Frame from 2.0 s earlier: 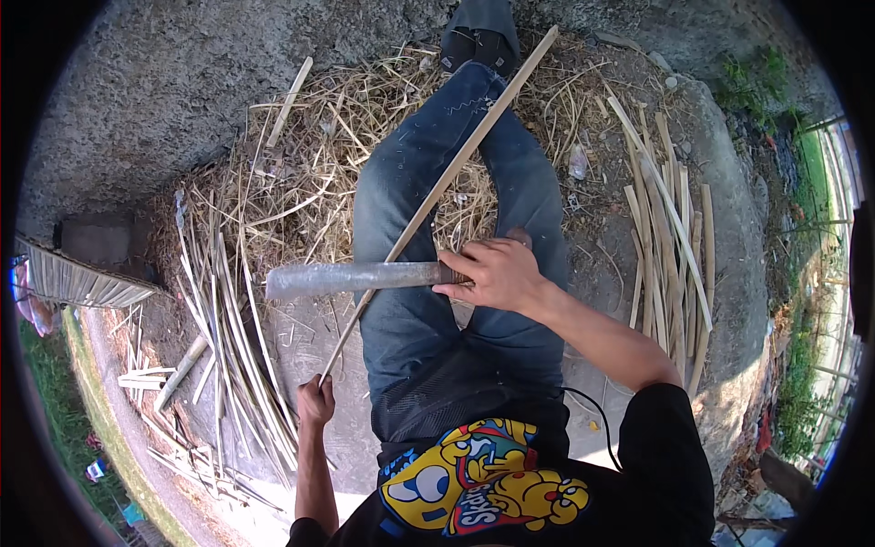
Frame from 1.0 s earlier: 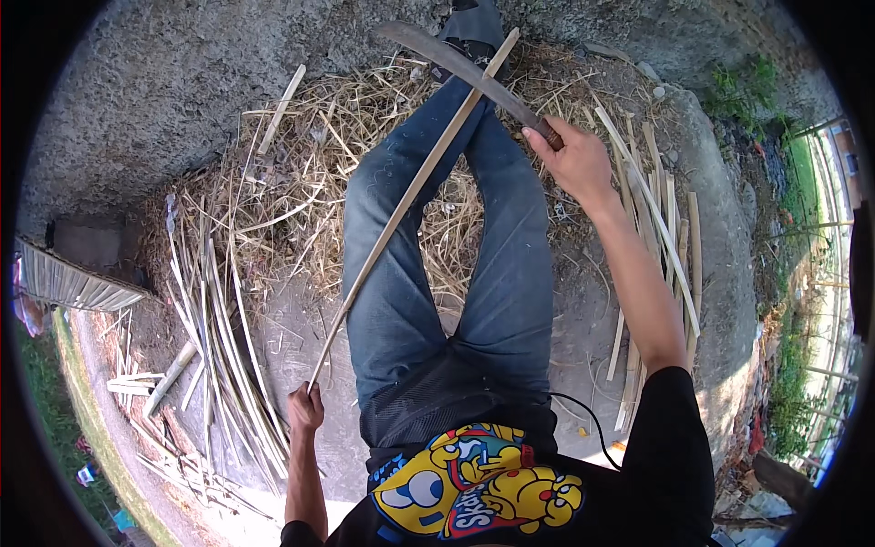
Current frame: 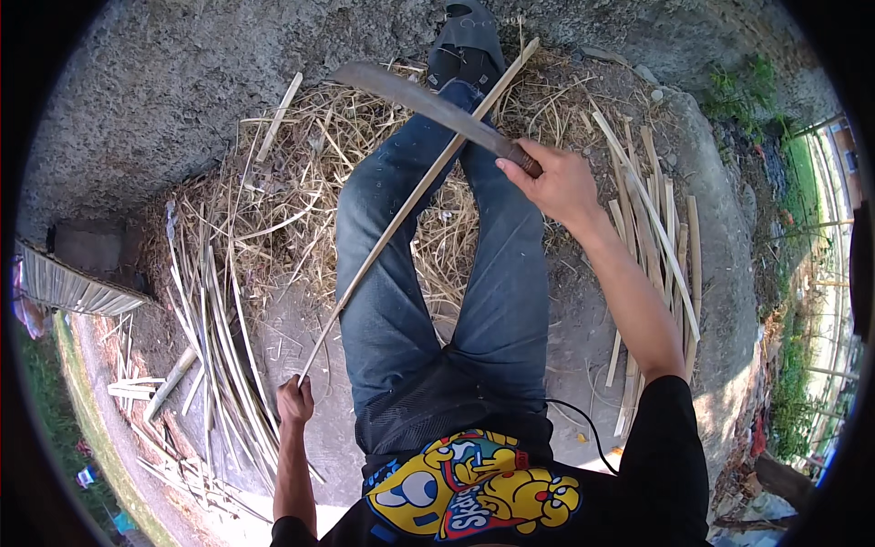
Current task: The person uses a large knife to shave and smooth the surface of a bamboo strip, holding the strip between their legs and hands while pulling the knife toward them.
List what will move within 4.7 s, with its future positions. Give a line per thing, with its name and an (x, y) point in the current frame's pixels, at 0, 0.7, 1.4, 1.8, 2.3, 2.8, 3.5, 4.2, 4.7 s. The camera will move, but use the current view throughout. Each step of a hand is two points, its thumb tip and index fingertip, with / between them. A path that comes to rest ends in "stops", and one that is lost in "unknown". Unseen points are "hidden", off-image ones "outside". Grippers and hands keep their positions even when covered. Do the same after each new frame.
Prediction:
large machete knife with curved wooden handle: (458, 120) (617, 110) (448, 205) (413, 219) (410, 224) (403, 229) (421, 217) (451, 206) (455, 212)
long flat bamboo strip: (403, 213) (387, 231) (393, 228) (399, 222) (400, 225) (396, 236) (389, 237) (391, 246) (259, 224)
left hand: (302, 375)/(300, 387) (310, 378)/(307, 392) (304, 311)/(299, 331) (311, 308)/(306, 338) (323, 303)/(320, 330) (329, 299)/(323, 329) (323, 303)/(316, 336) (345, 284)/(338, 318) (246, 272)/(271, 294)
right hand: (506, 156)/(525, 144) (610, 142)/(598, 148) (457, 241)/(467, 252) (418, 241)/(439, 246) (405, 255)/(424, 257) (410, 258)/(430, 256) (421, 246)/(439, 251) (433, 236)/(443, 244) (442, 260)/(436, 264)

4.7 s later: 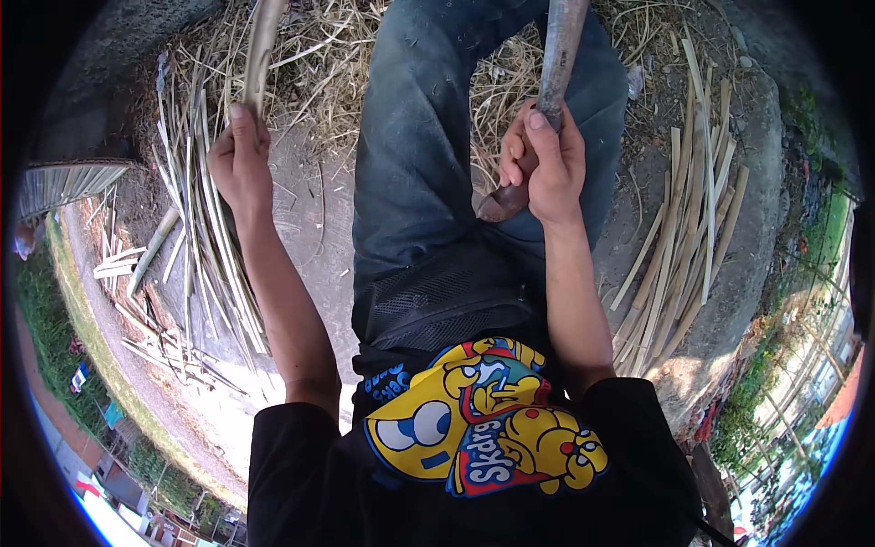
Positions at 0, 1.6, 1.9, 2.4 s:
large machete knife with curved wooden handle: (559, 57) (481, 79) (358, 141) (388, 94)
long flat bamboo strip: (262, 34) (409, 127) (381, 112) (376, 129)
left hand: (232, 98)/(265, 127) (336, 207)/(329, 211) (352, 168)/(339, 182) (345, 192)/(328, 204)
right hand: (526, 110)/(511, 113) (473, 132)/(486, 121) (427, 172)/(434, 137) (435, 143)/(464, 118)

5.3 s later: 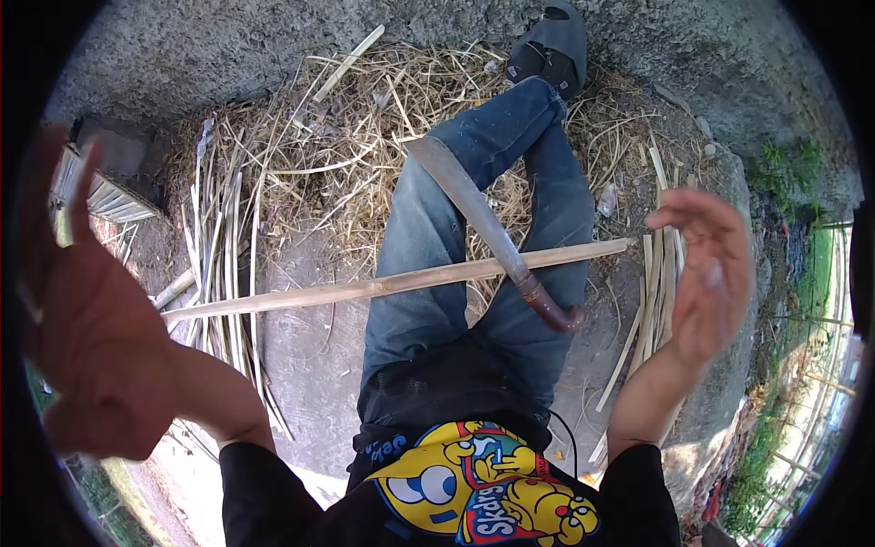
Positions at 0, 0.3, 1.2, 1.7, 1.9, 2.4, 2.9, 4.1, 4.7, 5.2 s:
large machete knife with curved wooden handle: (492, 232) (484, 220) (390, 242) (432, 187) (471, 175) (570, 159) (388, 242) (400, 215) (438, 182) (508, 150)
long flat bamboo strip: (379, 287) (393, 293) (403, 268) (386, 271) (358, 292) (362, 285) (370, 258) (381, 270) (368, 277) (330, 292)
left hand: (175, 281)/(176, 138) (368, 301)/(348, 302) (358, 299)/(341, 319) (326, 317)/(313, 336) (296, 341)/(289, 354) (300, 336)/(298, 333) (306, 316)/(307, 305) (309, 328)/(311, 320) (298, 340)/(299, 340) (266, 356)/(267, 358)
right hand: (672, 272)/(669, 211) (517, 291)/(538, 266) (452, 272)/(475, 257) (475, 249)/(497, 241) (506, 230)/(528, 225) (558, 211)/(553, 228) (442, 290)/(463, 275) (455, 250)/(478, 241) (467, 246)/(488, 240) (513, 212)/(526, 218)

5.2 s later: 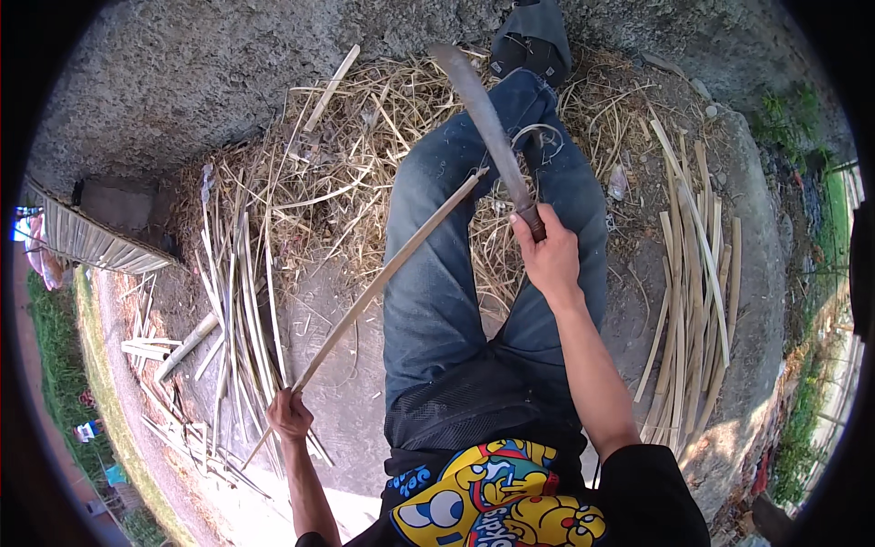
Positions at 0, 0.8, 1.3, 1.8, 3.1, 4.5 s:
large machete knife with curved wooden handle: (500, 150) (423, 213) (558, 137) (500, 148) (387, 281) (543, 152)
long flat bamboo strip: (347, 320) (351, 308) (320, 328) (376, 308) (402, 287) (260, 336)
left hand: (291, 390)/(293, 392) (293, 369)/(293, 366) (270, 389)/(272, 388) (336, 363)/(333, 383) (362, 348)/(357, 371) (302, 389)/(306, 410)
right hand: (515, 214)/(532, 218) (486, 270)/(499, 251) (551, 196)/(552, 208) (519, 227)/(521, 231) (449, 307)/(465, 282) (536, 207)/(531, 212)

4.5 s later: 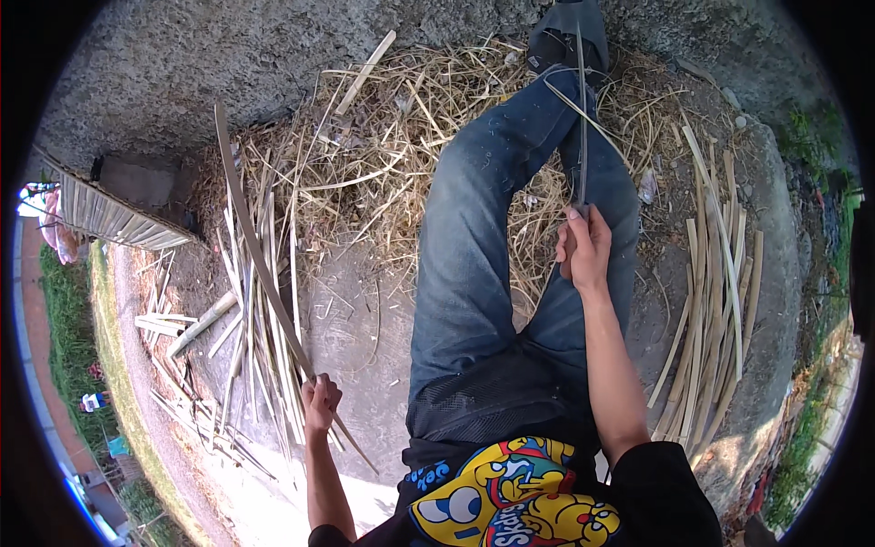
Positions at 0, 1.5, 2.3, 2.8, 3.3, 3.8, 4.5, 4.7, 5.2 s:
large machete knife with curved wooden handle: (584, 150) (607, 171) (503, 193) (512, 212) (581, 164) (559, 174) (606, 141) (507, 200) (569, 163)
long flat bamboo strip: (283, 317) (442, 264) (459, 256) (460, 258) (479, 244) (488, 233) (486, 230) (492, 235) (505, 227)
left hand: (323, 374)/(325, 395) (429, 262)/(449, 297) (452, 270)/(431, 244) (334, 363)/(321, 358) (335, 322)/(325, 326) (351, 316)/(341, 322) (351, 310)/(339, 319) (353, 300)/(341, 313) (354, 302)/(343, 311)
right hand: (574, 205)/(568, 210) (569, 231)/(568, 216) (505, 272)/(506, 262) (521, 253)/(518, 262) (579, 197)/(570, 222) (559, 214)/(558, 236) (598, 180)/(590, 203) (520, 233)/(521, 256) (583, 198)/(577, 223)

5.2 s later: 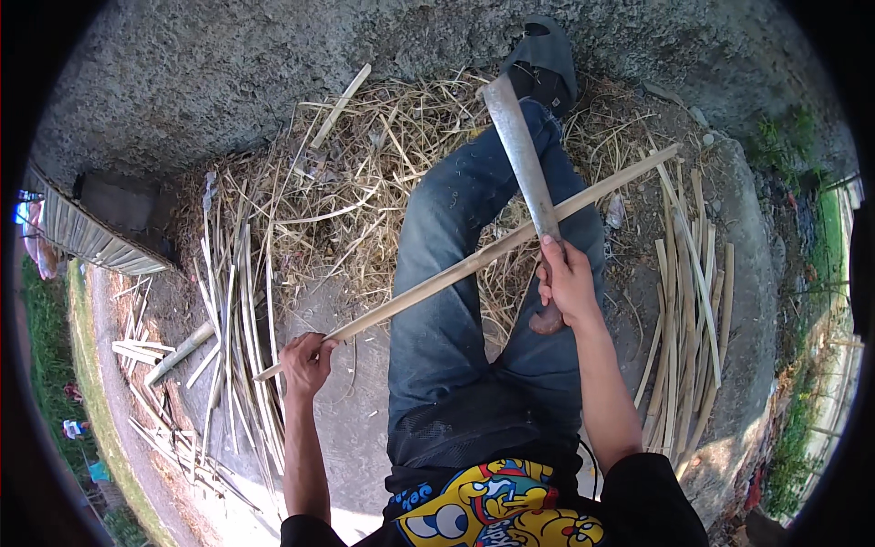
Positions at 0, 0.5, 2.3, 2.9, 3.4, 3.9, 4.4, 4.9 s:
large machete knife with curved wooden handle: (536, 198) (505, 230) (495, 234) (641, 174) (581, 189) (583, 173) (401, 282) (416, 318)
long flat bamboo strip: (476, 261) (461, 278) (491, 265) (160, 153) (398, 274) (392, 293) (424, 288) (422, 302)
left hand: (332, 337)/(321, 345) (339, 312)/(332, 321) (402, 307)/(389, 317) (228, 215)/(241, 202) (461, 252)/(467, 245) (323, 310)/(302, 294) (393, 321)/(392, 346) (383, 337)/(380, 358)
right hand: (549, 232)/(544, 255) (513, 266)/(511, 285) (516, 267)/(516, 288) (585, 249)/(576, 256) (516, 255)/(515, 238) (553, 214)/(559, 214) (479, 333)/(482, 300) (464, 332)/(494, 311)

